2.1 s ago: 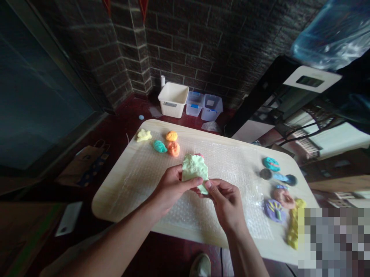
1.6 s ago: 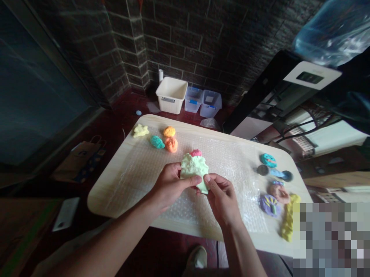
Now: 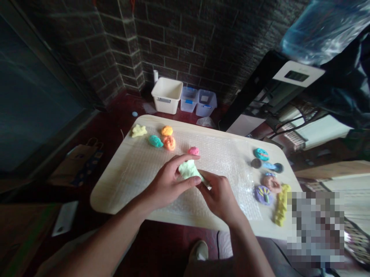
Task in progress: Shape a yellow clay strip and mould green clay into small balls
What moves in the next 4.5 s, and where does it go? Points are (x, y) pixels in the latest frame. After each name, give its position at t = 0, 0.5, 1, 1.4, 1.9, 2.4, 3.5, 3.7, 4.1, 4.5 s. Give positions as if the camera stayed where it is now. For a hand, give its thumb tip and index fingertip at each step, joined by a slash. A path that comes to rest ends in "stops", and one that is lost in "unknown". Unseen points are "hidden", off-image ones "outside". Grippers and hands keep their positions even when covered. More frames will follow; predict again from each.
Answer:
light green clay: (190, 170) (185, 177) (177, 168) (171, 165) (194, 171) (207, 177) (189, 176) (191, 177) (195, 174) (194, 175)
left hand: (202, 177)/(202, 158) (179, 176)/(178, 179) (174, 172)/(174, 186) (183, 169)/(185, 176) (195, 170)/(184, 183) (205, 182)/(205, 188) (194, 172)/(197, 166) (190, 167)/(194, 165) (196, 170)/(200, 165) (195, 169)/(198, 166)
right hand: (192, 181)/(188, 180) (185, 182)/(189, 175) (180, 173)/(172, 160) (181, 189)/(167, 166) (192, 181)/(192, 160) (200, 182)/(198, 169) (193, 177)/(191, 168) (191, 175)/(192, 167) (196, 170)/(197, 169) (200, 173)/(195, 173)

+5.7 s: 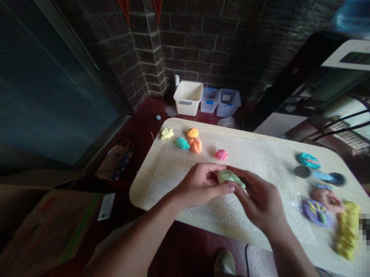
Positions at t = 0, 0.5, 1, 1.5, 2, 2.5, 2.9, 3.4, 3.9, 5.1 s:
light green clay: (230, 178) (233, 174) (228, 174) (223, 173) (225, 186) (217, 185) (215, 184) (218, 177) (218, 180) hidden
left hand: (241, 191)/(239, 177) (236, 176)/(236, 168) (233, 177)/(235, 171) (221, 164)/(230, 162) (230, 172)/(235, 170) (219, 162)/(216, 184) (215, 161)/(215, 182) (213, 158)/(219, 170) (212, 156)/(210, 177) (237, 177)/(237, 187)
right hand: (228, 182)/(225, 170) (236, 181)/(235, 165) (235, 180)/(229, 173) (229, 179)/(221, 165) (221, 194)/(221, 188) (219, 190)/(218, 187) (218, 185)/(216, 183) (227, 178)/(220, 176) (214, 190)/(217, 170) (240, 169)/(235, 190)

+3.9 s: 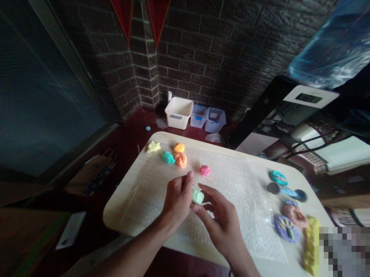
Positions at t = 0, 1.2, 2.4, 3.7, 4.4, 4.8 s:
light green clay: (197, 196) hidden hidden (211, 208) (208, 210) (206, 207)
left hand: (193, 172)/(190, 193) (215, 193)/(215, 204) (215, 191)/(214, 200) (207, 214)/(202, 218) (211, 220)/(210, 217) (202, 208)/(201, 211)
right hand: (193, 207)/(197, 187) (218, 185)/(214, 207) (222, 190)/(222, 209) (205, 205)/(210, 213) (207, 218)/(204, 210) (201, 215)/(202, 216)

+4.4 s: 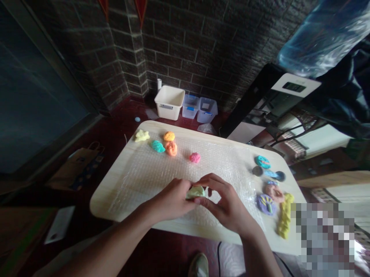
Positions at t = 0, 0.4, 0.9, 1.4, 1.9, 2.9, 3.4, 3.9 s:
light green clay: (197, 192) (195, 190) (189, 211) outside (194, 237) (191, 180) (173, 177) (169, 182)
left hand: (200, 201)/(199, 199) (192, 191)/(190, 194) (181, 220)/(191, 209) outside (173, 249)/(174, 245) (192, 178)/(188, 178) (175, 182)/(174, 175) (169, 188)/(169, 180)
right hand: (195, 199)/(192, 192) (189, 197)/(190, 197) (188, 221)/(184, 211) outside (171, 231)/(181, 244) (187, 180)/(192, 180) (170, 180)/(174, 178) (164, 194)/(171, 183)

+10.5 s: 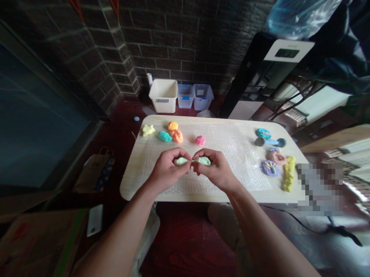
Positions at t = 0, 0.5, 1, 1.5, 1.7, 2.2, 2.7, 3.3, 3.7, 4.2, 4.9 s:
light green clay: (195, 161) (195, 161) (202, 161) (199, 161) (199, 163) (203, 161) (206, 160) (210, 159) (215, 156) (202, 157) (198, 156)
left hand: (194, 163)/(191, 160) (193, 163)/(190, 162) (194, 161)/(192, 165) (193, 164)/(190, 163) (194, 165)/(190, 164) (190, 163)/(187, 161) (185, 156)/(184, 154) (191, 156)/(197, 153) (184, 156)/(190, 147) (189, 144)/(198, 153) (200, 152)/(203, 157)
right hand: (191, 164)/(193, 161) (189, 163)/(192, 164) (192, 164)/(193, 162) (190, 165)/(191, 164) (189, 166)/(191, 166) (194, 165)/(194, 164) (196, 152)/(194, 152) (205, 146)/(209, 155) (211, 147)/(210, 147) (204, 150)/(194, 152) (202, 151)/(197, 147)

